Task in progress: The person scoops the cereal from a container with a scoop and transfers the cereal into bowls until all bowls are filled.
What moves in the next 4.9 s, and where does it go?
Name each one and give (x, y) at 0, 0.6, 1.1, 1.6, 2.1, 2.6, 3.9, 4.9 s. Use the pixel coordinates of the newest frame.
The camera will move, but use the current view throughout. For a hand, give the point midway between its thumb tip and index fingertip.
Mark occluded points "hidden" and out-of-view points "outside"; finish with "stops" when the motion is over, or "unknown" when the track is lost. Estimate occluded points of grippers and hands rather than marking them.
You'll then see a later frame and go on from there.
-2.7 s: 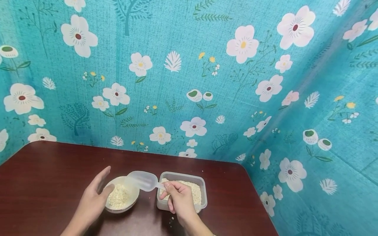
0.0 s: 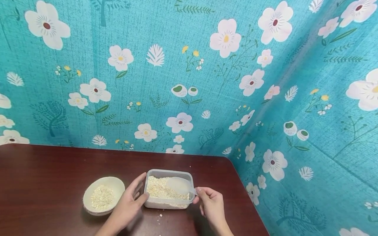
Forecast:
translucent plastic scoop: (181, 187) (179, 187) (179, 188) (178, 188) (172, 188) (165, 189) (159, 189) (160, 188)
right hand: (199, 190) (196, 190) (196, 191) (194, 191) (186, 190) (178, 189) (168, 194) (170, 196)

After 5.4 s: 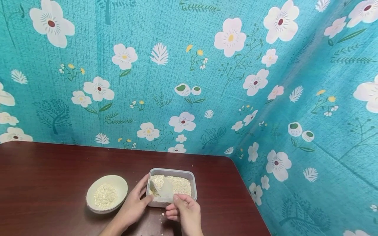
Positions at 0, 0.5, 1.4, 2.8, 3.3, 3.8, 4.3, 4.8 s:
translucent plastic scoop: (165, 189) (168, 188) (175, 182) (167, 176) (154, 179) (143, 180) (131, 179) (123, 182)
left hand: (154, 185) (153, 181) (153, 173) (142, 166) (133, 166) (123, 165) (114, 166) (104, 168)
right hand: (176, 197) (180, 198) (188, 192) (183, 187) (171, 188) (161, 188) (150, 188) (144, 188)

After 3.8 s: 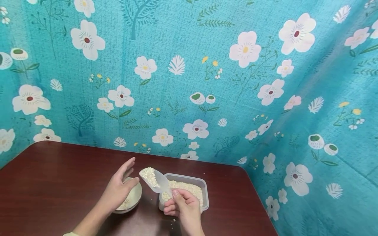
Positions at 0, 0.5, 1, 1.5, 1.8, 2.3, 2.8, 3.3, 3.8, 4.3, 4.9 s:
translucent plastic scoop: (157, 182) (146, 181) (139, 183) (136, 186) (135, 187) (134, 188) (133, 189) (133, 191) (133, 191) (135, 190) (135, 188)
left hand: (139, 167) (131, 167) (123, 169) (116, 174) (115, 178) (113, 183) stops
right hand: (174, 192) (164, 191) (158, 191) (155, 193) (154, 193) (153, 194) (152, 195) (150, 194) (149, 192) (149, 190) (154, 193)

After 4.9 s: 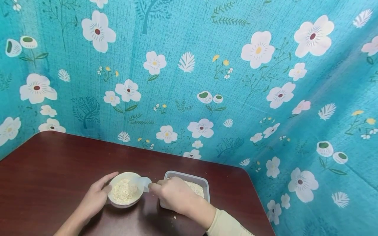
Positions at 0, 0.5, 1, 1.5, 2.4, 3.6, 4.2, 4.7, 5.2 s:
translucent plastic scoop: (139, 184) (139, 186) (140, 186) (143, 186) (146, 182) (185, 187) (202, 194) stops
left hand: (116, 179) (116, 179) (117, 174) (116, 170) (123, 164) (155, 167) (171, 175) (172, 178) (172, 180)
right hand: (158, 191) (158, 194) (159, 195) (156, 191) (166, 185) (203, 192) (221, 200) (218, 199) (216, 197)

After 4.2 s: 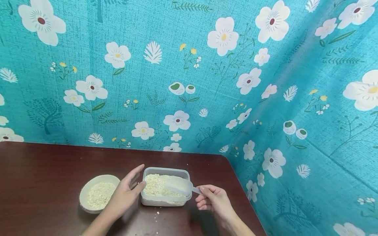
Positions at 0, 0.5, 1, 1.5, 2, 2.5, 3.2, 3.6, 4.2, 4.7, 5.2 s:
translucent plastic scoop: (181, 187) (180, 188) (179, 188) (177, 188) (173, 189) (164, 189) (156, 188) (156, 184) stops
left hand: (148, 172) (149, 176) (149, 177) stops
right hand: (200, 189) (197, 189) (195, 188) (192, 188) (187, 190) (178, 190) (168, 190) (167, 185) (169, 185) stops

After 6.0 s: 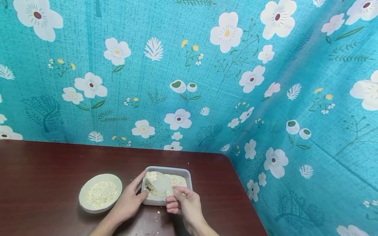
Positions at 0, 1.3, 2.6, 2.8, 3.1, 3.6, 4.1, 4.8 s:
translucent plastic scoop: (161, 183) (166, 180) (172, 168) (171, 169) (166, 169) (154, 169) (135, 174) (118, 180)
left hand: (151, 180) (151, 174) (148, 163) (147, 162) (140, 163) (124, 164) (101, 167) (84, 176)
right hand: (175, 189) (182, 189) (188, 178) (187, 178) (183, 177) (171, 176) (155, 178) (139, 180)

